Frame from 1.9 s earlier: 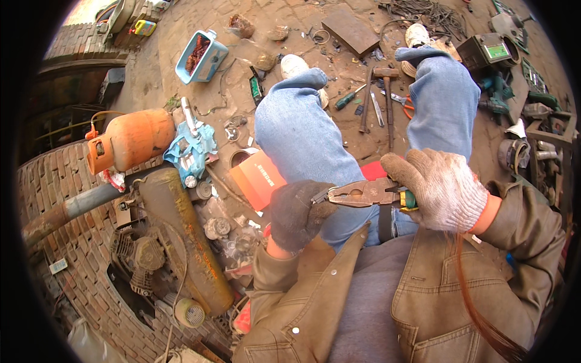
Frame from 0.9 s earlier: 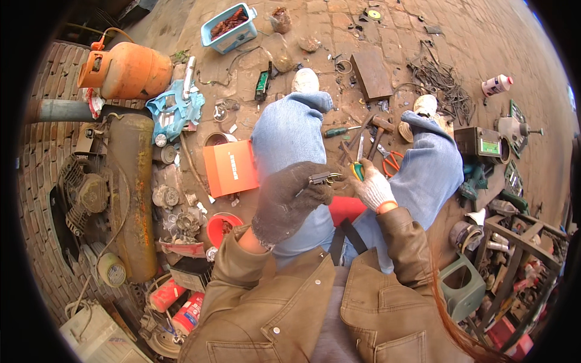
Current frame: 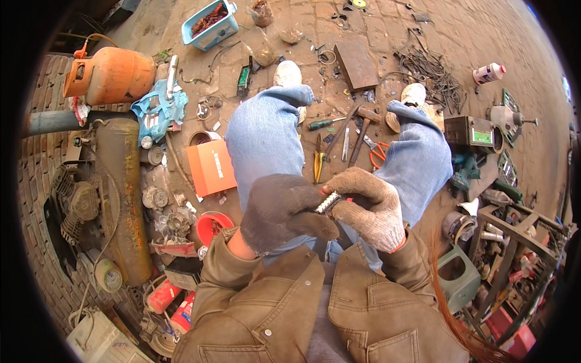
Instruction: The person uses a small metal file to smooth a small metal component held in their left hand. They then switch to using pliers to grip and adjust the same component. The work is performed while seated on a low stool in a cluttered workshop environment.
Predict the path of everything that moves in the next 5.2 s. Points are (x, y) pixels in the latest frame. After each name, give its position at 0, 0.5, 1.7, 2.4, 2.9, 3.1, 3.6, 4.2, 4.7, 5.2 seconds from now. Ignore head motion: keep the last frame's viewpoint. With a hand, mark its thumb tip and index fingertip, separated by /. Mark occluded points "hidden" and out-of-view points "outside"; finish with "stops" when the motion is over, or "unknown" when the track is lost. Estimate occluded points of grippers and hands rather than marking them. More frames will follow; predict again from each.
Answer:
small black component with metal pins: (329, 202) (334, 208) (354, 210) (359, 212) (359, 211) (349, 184) (362, 124) (367, 63) stops
rusty hammer: (360, 136) (360, 136) (360, 136) (360, 136) (360, 136) (360, 136) (360, 136) (360, 136) (362, 137) (374, 117)
left hand: (336, 235)/(328, 202) (334, 241)/(340, 210) (340, 218)/(330, 196) (340, 224)/(335, 204) (342, 223)/(336, 202) (337, 204)/(329, 192) (290, 118)/(296, 112) (303, 94)/(309, 77) (316, 101)/(319, 82) (329, 105)/(328, 92)
right hand: (333, 214)/(326, 187) (340, 218)/(336, 201) (355, 209)/(346, 191) (362, 210)/(353, 200) (360, 208)/(353, 196) (348, 200)/(341, 176) (366, 134)/(358, 128) (364, 99)/(368, 102) (349, 154)/(358, 158) (371, 136)/(357, 145)

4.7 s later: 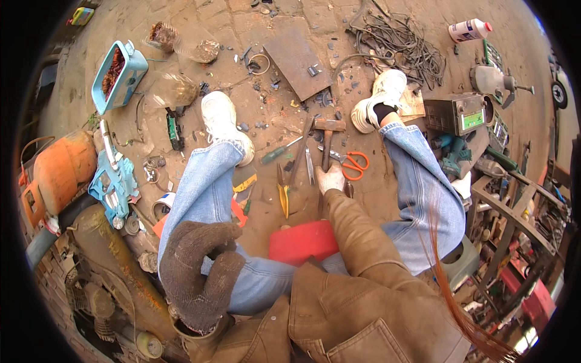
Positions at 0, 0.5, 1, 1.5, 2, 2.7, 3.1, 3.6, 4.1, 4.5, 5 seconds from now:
small black component with metal pins: (313, 70) (313, 70) (313, 70) (313, 70) hidden hidden hidden hidden hidden hidden (295, 76)
rusty hammer: (326, 156) (333, 149) (340, 79) (323, 79) (317, 100) (301, 128) (324, 122) (324, 122) (324, 122) (324, 122) hidden
left hand: (237, 257)/(229, 231) (256, 253)/(247, 235) (272, 282)/(261, 256) (277, 287)/(264, 259) (269, 280)/(265, 262) (230, 241)/(229, 224) (195, 199)/(194, 194) (214, 192)/(213, 187) (226, 200)/(228, 189) (232, 201)/(226, 191) (199, 193)/(199, 186)
right hand: (318, 165)/(329, 165) (337, 148)/(323, 163) (346, 100)/(341, 112) (342, 96)/(334, 114) (316, 107)/(317, 122) (293, 149)/(301, 149) (345, 122)/(335, 118) (343, 121)/(336, 122) (333, 99)/(333, 98) (335, 64)/(340, 62) (286, 80)/(299, 75)

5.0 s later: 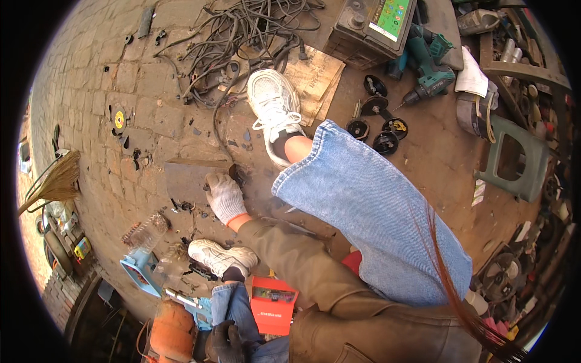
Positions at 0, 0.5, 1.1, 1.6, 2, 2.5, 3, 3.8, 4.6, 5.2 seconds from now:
small black component with metal pins: (207, 188) (208, 189) (208, 189) (208, 189) (208, 189) (208, 189) (208, 189) hidden (201, 211) (196, 219)
rusty hammer: hidden hidden (264, 224) (257, 253) (261, 250) (235, 185) (233, 182) (224, 179) (269, 179) (255, 172)
left hand: (230, 329)/(228, 324) (239, 334)/(233, 328) (260, 351)/(248, 345) (288, 254)/(278, 248) (297, 234)/(302, 233) (313, 218)/(308, 214) (312, 208)/(307, 204) (313, 207)/(307, 194) (219, 188)/(209, 189) (304, 209)/(311, 205)
right hand: (210, 189)/(211, 176) (222, 198)/(222, 182) (286, 225)/(293, 211) (267, 209)/(270, 211) (261, 231)/(269, 241) (256, 209)/(270, 209) (256, 205)/(270, 209) (243, 222)/(262, 213) (294, 187)/(304, 204) (266, 211)/(282, 204)

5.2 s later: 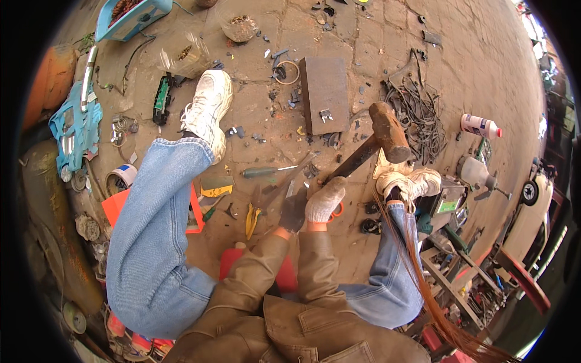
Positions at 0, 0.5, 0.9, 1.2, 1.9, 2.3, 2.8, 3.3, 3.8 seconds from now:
rusty hammer: (358, 158) (380, 164) (356, 143) (328, 145) (375, 151) (332, 135) (344, 137) (342, 140) (354, 141)
left hand: (305, 195)/(304, 197) (319, 194)/(314, 189) (317, 198)/(313, 191) (302, 204)/(301, 200) (329, 195)/(323, 194) (315, 199)/(309, 205) (318, 194)/(316, 194) (316, 192)/(313, 192) (321, 195)/(317, 191)
right hand: (324, 173)/(316, 179) (342, 174)/(328, 181) (343, 164)/(326, 173) (319, 156)/(307, 171) (361, 170)/(339, 175) (325, 154)/(316, 167) (335, 150)/(325, 164) (335, 154)/(324, 166) (347, 148)/(331, 161)

